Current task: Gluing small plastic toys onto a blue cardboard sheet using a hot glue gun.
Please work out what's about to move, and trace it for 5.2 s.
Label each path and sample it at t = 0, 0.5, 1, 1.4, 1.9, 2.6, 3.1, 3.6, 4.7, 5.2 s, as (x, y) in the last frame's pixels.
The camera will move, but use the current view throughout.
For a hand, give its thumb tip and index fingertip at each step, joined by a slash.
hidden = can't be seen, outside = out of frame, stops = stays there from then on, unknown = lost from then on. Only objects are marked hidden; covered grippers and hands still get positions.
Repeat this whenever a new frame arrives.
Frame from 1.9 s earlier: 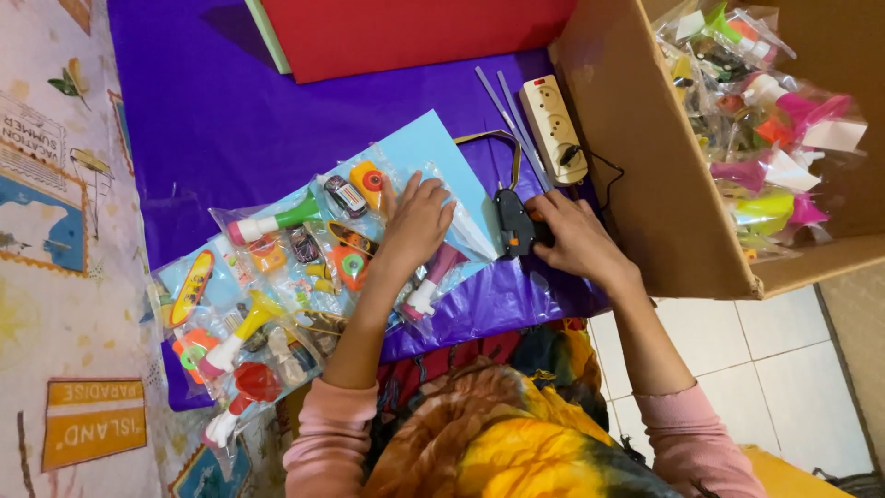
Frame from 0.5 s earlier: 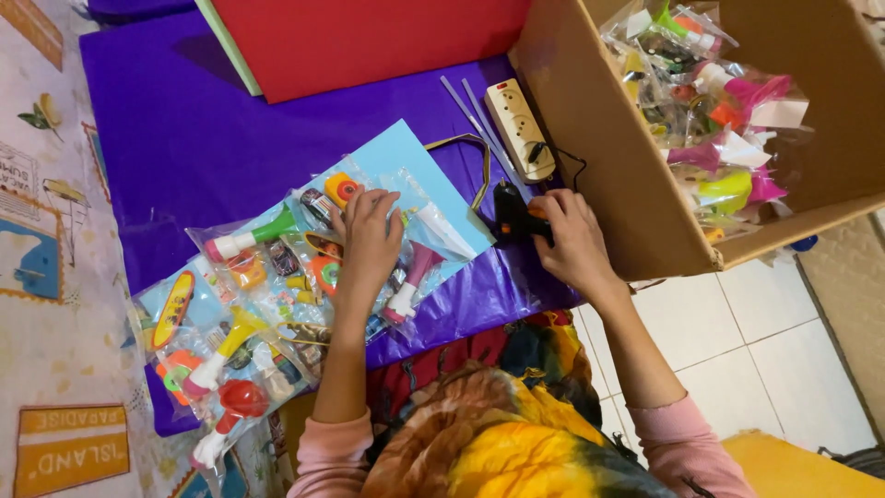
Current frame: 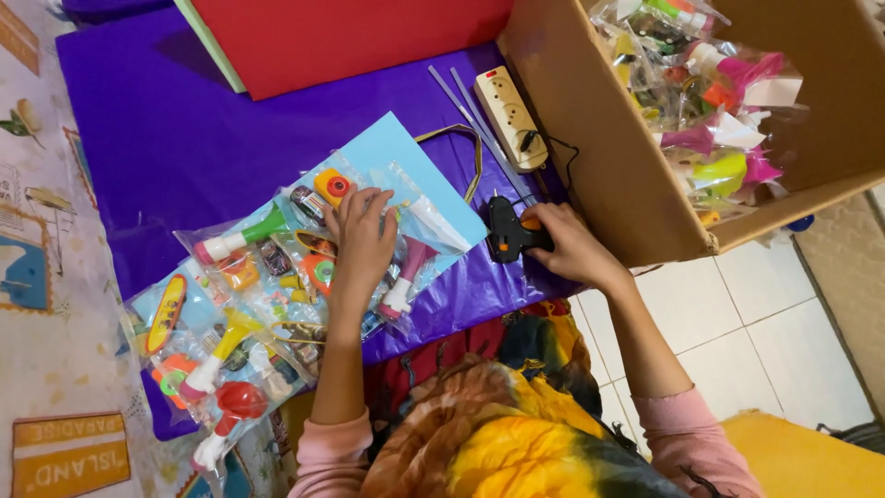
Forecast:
left hand: (393, 210)/(395, 193) (394, 213)/(396, 196) (397, 198)/(391, 180) (405, 202)/(387, 176) (383, 213)/(362, 184) (257, 303)/(238, 278) (249, 303)/(224, 280) (377, 260)/(365, 236) (389, 260)/(372, 241) (393, 258)/(374, 238)
right hand: (533, 258)/(524, 220) (531, 263)/(525, 223) (558, 234)/(553, 214) (570, 225)/(561, 212) (443, 225)/(429, 208) (415, 214)/(401, 199) (376, 241)/(364, 221) (426, 218)/(397, 200) (410, 204)/(387, 180) (428, 218)/(416, 211)

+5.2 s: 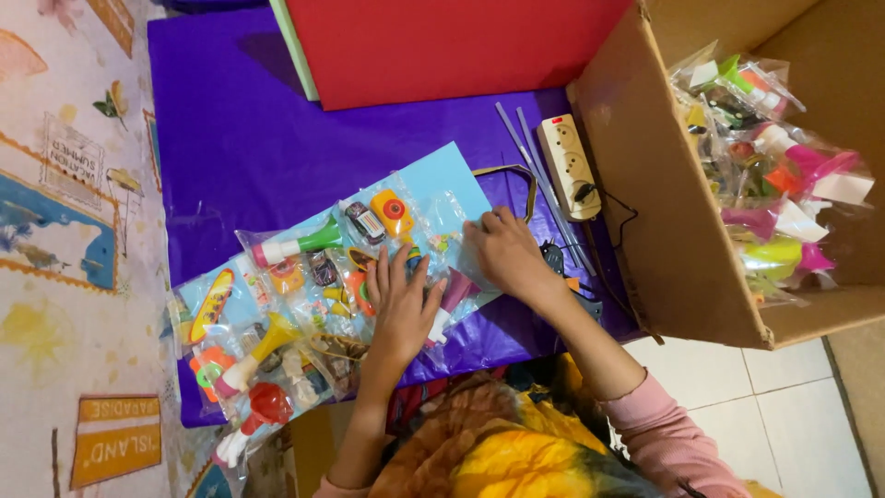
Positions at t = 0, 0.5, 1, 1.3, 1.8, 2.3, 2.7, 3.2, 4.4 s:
bagged yellow toy skateboard: (719, 145) (719, 145) (719, 145) (719, 145) (719, 145) (677, 152) (672, 161) (857, 89) (467, 329)
left hand: (446, 282)/(427, 258) (436, 267)/(424, 243) (455, 250)/(454, 228) (460, 254)/(457, 234) (458, 250)/(455, 231) (467, 248)/(463, 230) (467, 250)/(465, 232) (470, 259)/(468, 241) (470, 344)/(478, 326)
right hand: (483, 245)/(471, 236) (535, 283)/(521, 258) (781, 264)/(773, 218) (723, 250)/(716, 219) (658, 192)/(640, 176) (648, 194)/(653, 172) (666, 177)/(679, 144) (855, 107)/outside (508, 285)/(491, 269)

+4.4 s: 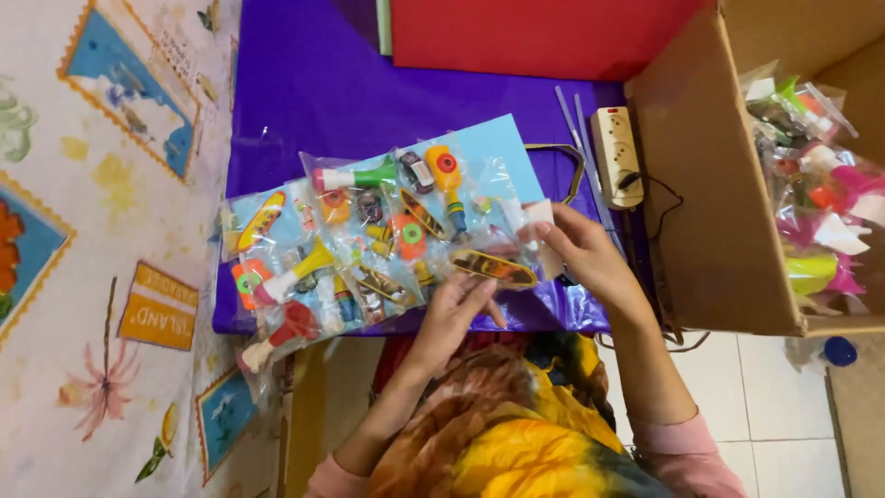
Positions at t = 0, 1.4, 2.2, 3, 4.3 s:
bagged yellow toy skateboard: (494, 267) (825, 195) (671, 137) stops
left hand: (494, 283)/(503, 270) (491, 267)/(501, 259) (554, 224)/(561, 224) (566, 213)/(572, 213) (586, 218)/(592, 216)
right hand: (540, 230)/(525, 215) (822, 244)/outside (848, 229)/(829, 237) (753, 233)/(741, 213) (788, 219)/(756, 200)

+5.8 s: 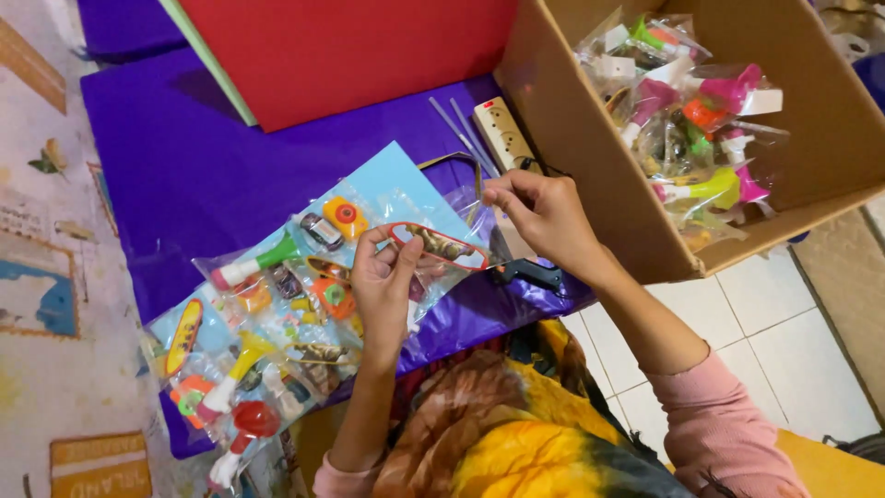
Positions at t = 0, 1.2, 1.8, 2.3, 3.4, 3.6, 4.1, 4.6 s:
black hot glue gun: (513, 266) (504, 255) (509, 252) (517, 258) (474, 222) (471, 226) (498, 253) (506, 244)
blue cardboard sheet with bagged toys: (312, 290) (312, 290) (312, 290) (312, 290) (312, 290) (312, 290) (313, 297) (311, 309)
bagged red-edged toy skateboard: (437, 246) (359, 221) (334, 210) (330, 205) (326, 194) (320, 196) (334, 213) (346, 225)
left hand: (414, 240)/(402, 229) (360, 187)/(354, 159) (386, 170)/(387, 171) (390, 200)/(377, 181) (384, 197)/(377, 173) (384, 198)/(374, 175) (397, 220)/(391, 196) (407, 235)/(397, 201)
right hand: (486, 193)/(485, 205) (527, 268)/(523, 232) (529, 280)/(526, 241) (537, 285)/(536, 252) (474, 250)/(479, 231) (470, 254)/(475, 232) (489, 283)/(488, 269) (502, 268)/(496, 255)

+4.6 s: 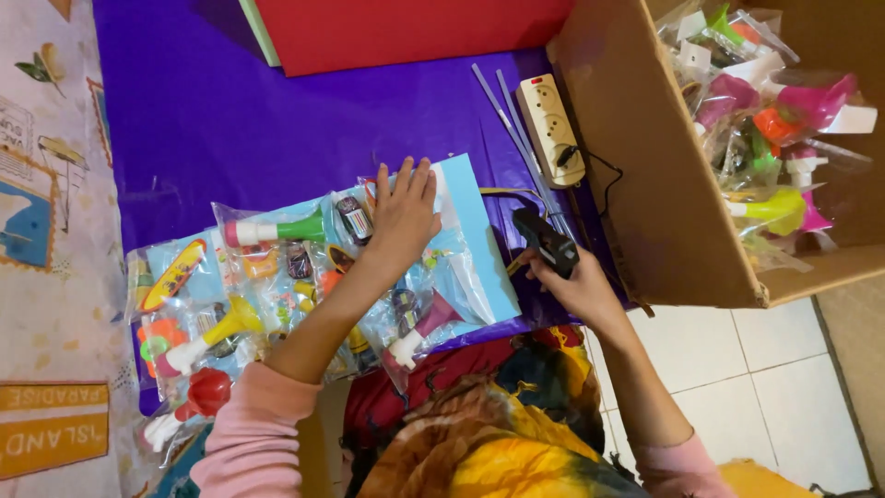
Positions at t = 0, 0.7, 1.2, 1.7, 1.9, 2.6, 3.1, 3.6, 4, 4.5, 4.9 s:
black hot glue gun: (546, 241) (498, 172) (489, 161) stops
left hand: (436, 215)/(431, 176) (439, 197)/(438, 173) (436, 195)/(435, 170) (433, 196)/(435, 171) (437, 198)/(438, 169) (436, 201)/(437, 165) (434, 199)/(436, 166) (436, 200)/(439, 163) stops
right hand: (536, 266)/(531, 251) (483, 178)/(483, 204) (479, 169)/(478, 186) (476, 168)/(476, 186) (476, 168)/(477, 184) (471, 170)/(476, 189) (468, 172)/(475, 200) (469, 173)/(474, 193) (473, 173)/(478, 191) stops

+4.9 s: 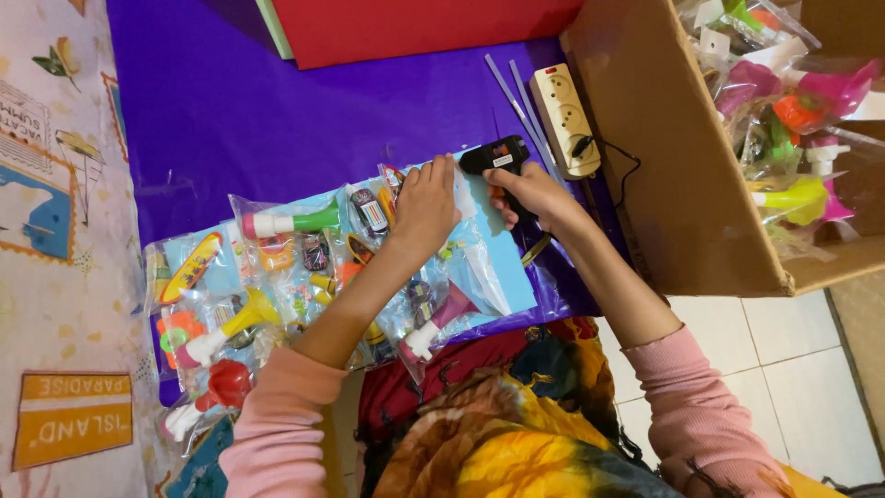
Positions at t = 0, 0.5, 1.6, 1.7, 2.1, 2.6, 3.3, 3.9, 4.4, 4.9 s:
black hot glue gun: (499, 160) (500, 161) (503, 167) (503, 167) (502, 168) (505, 169) (505, 169) (507, 172) stops
left hand: (447, 202)/(448, 157) (449, 203)/(451, 156) (452, 202)/(454, 160) (452, 202)/(453, 160) (448, 202)/(446, 147) (453, 201)/(458, 141) (438, 204)/(458, 140) (442, 199)/(467, 142) (442, 198)/(465, 142) (454, 195)/(461, 149)
right hand: (486, 174)/(492, 191) (486, 175)/(491, 194) (486, 181)/(494, 200) (487, 181)/(495, 200) (487, 182)/(494, 201) (489, 183)/(496, 202) (490, 185)/(499, 203) (492, 187)/(499, 205) stops

